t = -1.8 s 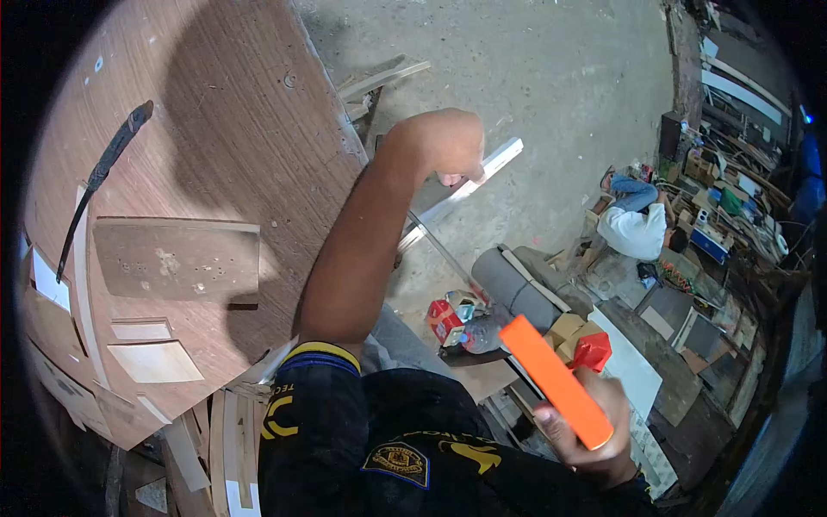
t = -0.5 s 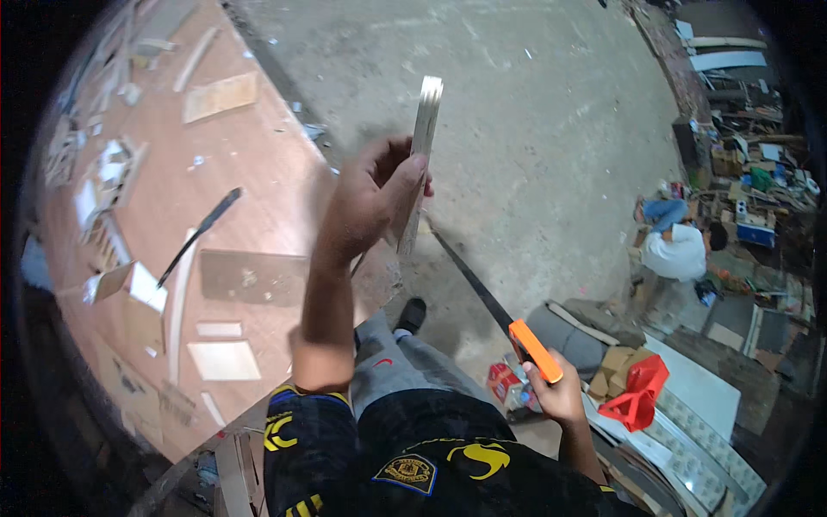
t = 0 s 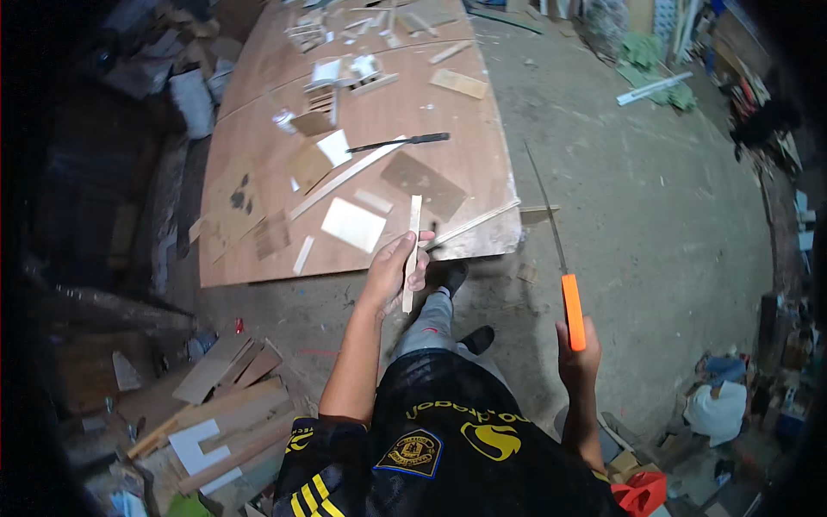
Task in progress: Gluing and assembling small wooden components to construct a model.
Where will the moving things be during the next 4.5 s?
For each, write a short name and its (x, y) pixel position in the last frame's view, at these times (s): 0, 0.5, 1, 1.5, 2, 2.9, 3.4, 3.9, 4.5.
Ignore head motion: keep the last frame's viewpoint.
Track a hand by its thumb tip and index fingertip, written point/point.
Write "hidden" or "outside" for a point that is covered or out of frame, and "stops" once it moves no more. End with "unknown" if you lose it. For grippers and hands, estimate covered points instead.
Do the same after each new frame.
hand saw with orange handle: (562, 258) (482, 218) (469, 154) (444, 128) (438, 125) (429, 118) stops
short sawn plywood strip: (412, 253) (317, 263) (279, 254) (263, 237) (264, 229) (279, 214) (261, 220) (219, 245) (227, 219)
left hand: (407, 233)/(429, 236) (305, 249)/(321, 248) (268, 245)/(283, 242) (251, 231)/(265, 227) (252, 224)/(266, 216) (265, 206)/(292, 201) (255, 217)/(269, 211) (218, 236)/(222, 246) (229, 209)/(232, 216)
right hand: (560, 324)/(570, 330) (488, 294)/(498, 295) (467, 219)/(475, 221) (452, 182)/(451, 177) (442, 184)/(441, 173) (294, 242)/(291, 226) (272, 241)/(276, 229) (284, 100)/(293, 84) (275, 90)/(281, 85)

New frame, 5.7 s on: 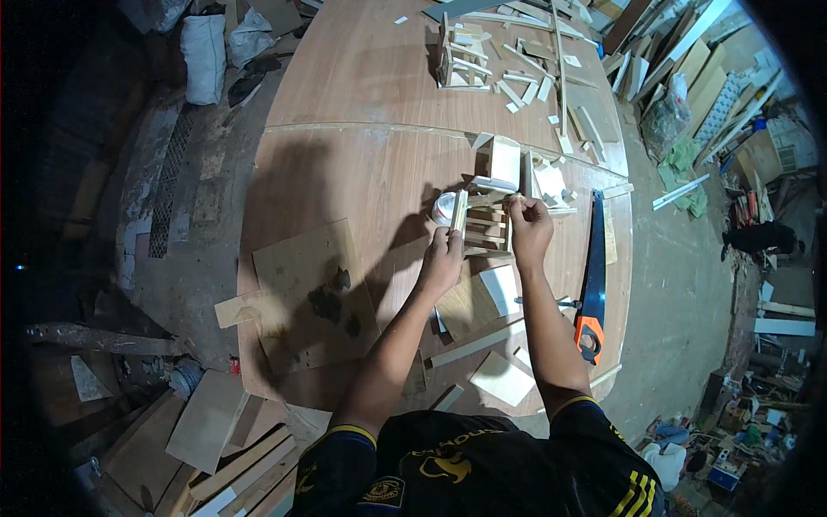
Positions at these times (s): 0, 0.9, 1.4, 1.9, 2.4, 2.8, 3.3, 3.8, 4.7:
short sawn plywood strip: (456, 226) (459, 226) (456, 226) (454, 224) (440, 223) (439, 224) (439, 231) (440, 226) (454, 223)
left hand: (456, 236)/(454, 240) (460, 232)/(453, 234) (458, 233)/(451, 234) (456, 232)/(449, 233) (444, 231)/(432, 221) (444, 230)/(434, 226) (443, 243)/(440, 246) (443, 234)/(445, 240) (455, 236)/(447, 230)
right hand: (515, 198)/(516, 204) (515, 203)/(516, 211) (517, 203)/(519, 210) (521, 206)/(521, 213) (525, 204)/(525, 211) (532, 202)/(533, 214) (524, 201)/(526, 213) (512, 200)/(512, 196) (495, 199)/(506, 207)

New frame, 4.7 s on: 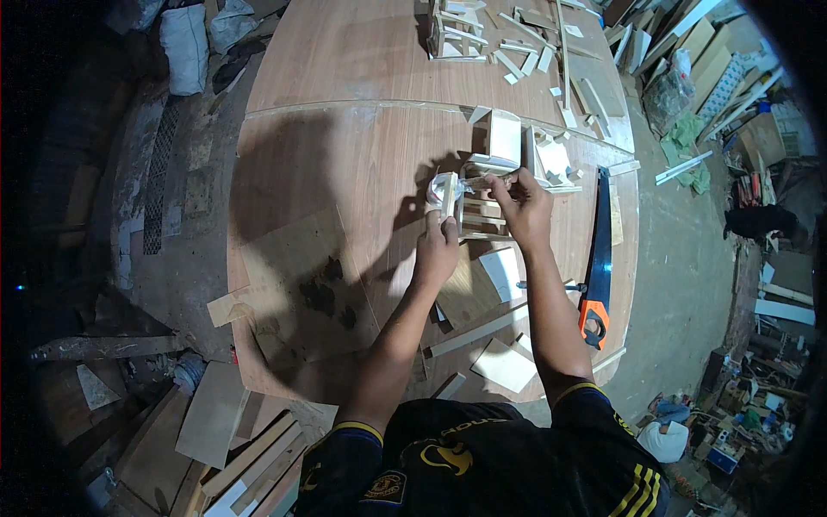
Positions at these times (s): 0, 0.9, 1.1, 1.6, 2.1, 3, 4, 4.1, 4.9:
short sawn plywood strip: (448, 207) (436, 212) (441, 210) (433, 210) (423, 210) (435, 211) (439, 209) (434, 210) (426, 214)
wooden glue spreader stick: (481, 182) (493, 177) (491, 179) (501, 175) (518, 172) (490, 180) (490, 180) (495, 177) (511, 174)
left hand: (449, 220)/(441, 214) (441, 227)/(432, 221) (445, 223)/(435, 215) (435, 223)/(428, 216) (428, 223)/(429, 224) (436, 220)/(445, 221) (443, 219)/(445, 221) (439, 219)/(439, 220) (430, 225)/(431, 229)
right hand: (492, 181)/(504, 189) (515, 168)/(526, 188) (514, 170)/(527, 189) (526, 168)/(536, 187) (549, 166)/(555, 186) (509, 173)/(518, 188) (505, 180)/(518, 192) (508, 178)/(519, 190) (531, 175)/(540, 187)

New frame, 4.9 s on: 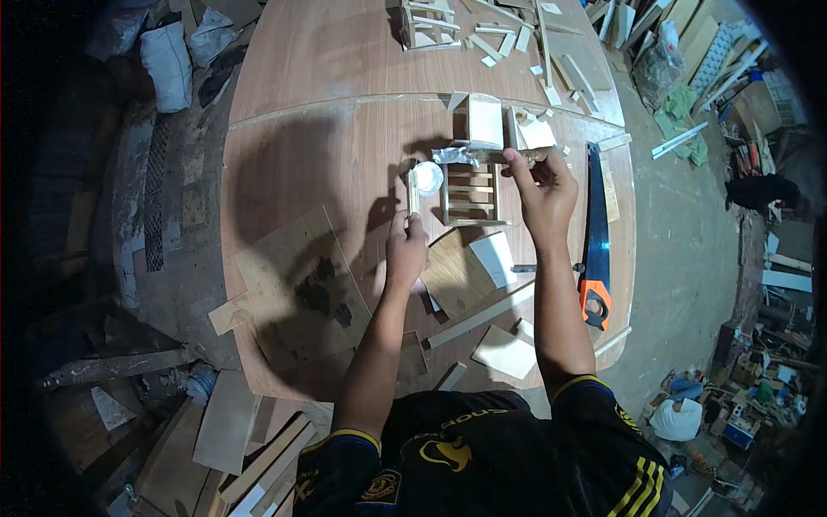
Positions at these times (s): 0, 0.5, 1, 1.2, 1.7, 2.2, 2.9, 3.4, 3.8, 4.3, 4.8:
short sawn plywood strip: (412, 204) (404, 196) (408, 209) (429, 209) (440, 208) (432, 207) (416, 196) (418, 193) (412, 180) (406, 190) (406, 190)
wooden glue spreader stick: (490, 156) (489, 154) (483, 172) (473, 175) (468, 183) (466, 189) (469, 183) (480, 178) (480, 178) (477, 202) (471, 290)
left hand: (416, 215)/(419, 219) (408, 210)/(417, 211) (412, 221)/(420, 222) (433, 223)/(431, 222) (441, 226)/(434, 216) (436, 223)/(428, 211) (420, 210)/(416, 205) (420, 207)/(417, 202) (409, 180)/(401, 164) (362, 208)/(342, 196) (324, 345)/(323, 336)
right hand: (510, 155)/(522, 167) (514, 153)/(521, 167) (523, 166)/(521, 177) (517, 171)/(514, 182) (501, 185)/(495, 185) (498, 191)/(485, 192) (513, 191)/(499, 192) (519, 186)/(505, 187) (521, 188)/(507, 187) (534, 225)/(519, 218) (514, 330)/(503, 313)

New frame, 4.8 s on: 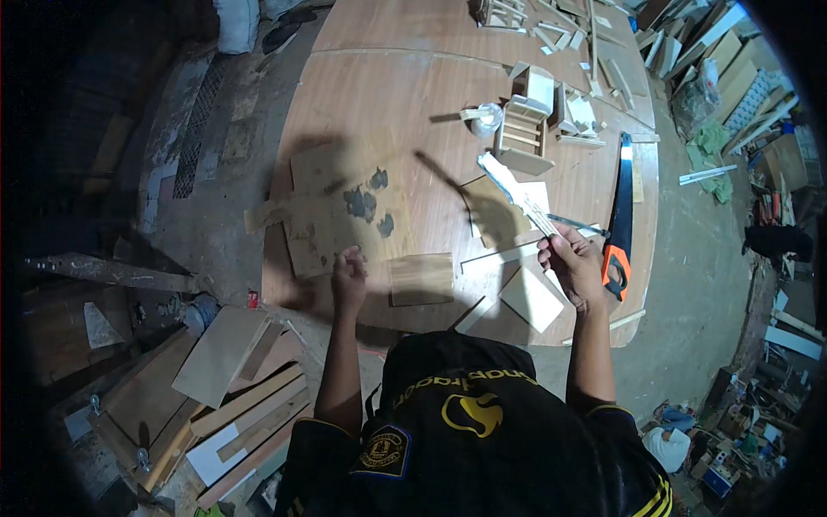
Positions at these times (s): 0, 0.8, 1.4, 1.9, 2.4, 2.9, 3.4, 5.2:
wooden glue spreader stick: (521, 198) (557, 289) (535, 344) (558, 351) (607, 307) (565, 346) (566, 343) (551, 337)
flat pale wooden slat: (472, 314) (472, 306) (452, 391) (490, 404) (488, 370) (505, 396) (505, 370) (485, 341)
left hand: (359, 255)/(359, 249) (471, 315)/(459, 305) (435, 362)/(446, 362) (459, 374)/(486, 358) (454, 345)/(462, 327) (473, 361)/(499, 356) (495, 347)/(485, 313) (485, 331)/(467, 292)
right hand: (554, 239)/(545, 226) (584, 322)/(582, 310) (580, 352)/(582, 331) (599, 357)/(596, 332) (639, 332)/(629, 300) (606, 353)/(602, 328) (609, 345)/(608, 324) (596, 338)/(594, 319)

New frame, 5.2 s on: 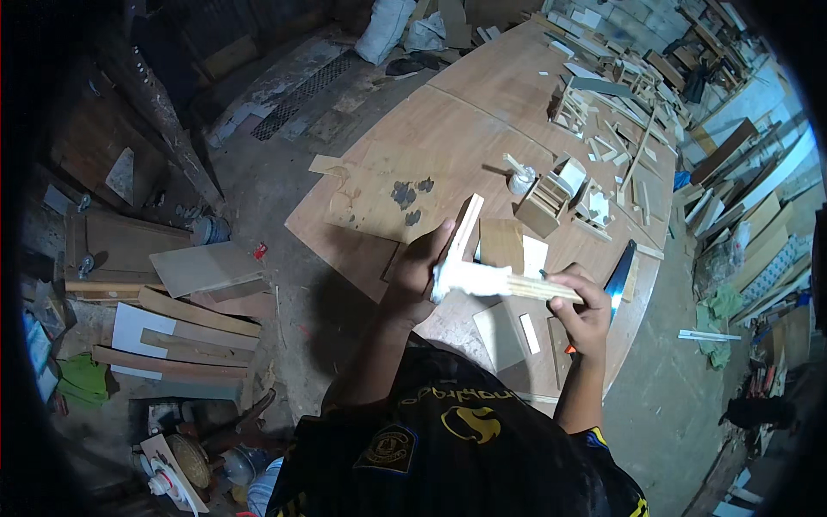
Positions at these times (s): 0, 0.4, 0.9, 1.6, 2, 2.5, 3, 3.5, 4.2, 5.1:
wooden glue spreader stick: (509, 283) (508, 288) (528, 246) (504, 284) (529, 242) (530, 248) (532, 248) (534, 239) (525, 249) (519, 265)
left hand: (458, 260)/(457, 230) (435, 235)/(455, 243) (447, 235)/(461, 244) (438, 231)/(452, 252) (443, 222)/(462, 242) (446, 223)/(456, 247) (439, 221)/(456, 250) (440, 226)/(459, 255) (440, 232)/(447, 256) (428, 222)/(445, 253)
right hand: (549, 300)/(550, 281) (555, 302)/(554, 281) (563, 280)/(563, 259) (546, 300)/(547, 276) (560, 274)/(565, 254) (562, 276)/(565, 257) (566, 277)/(571, 257) (563, 270)/(567, 251) (558, 274)/(563, 254) (561, 279)/(563, 259)

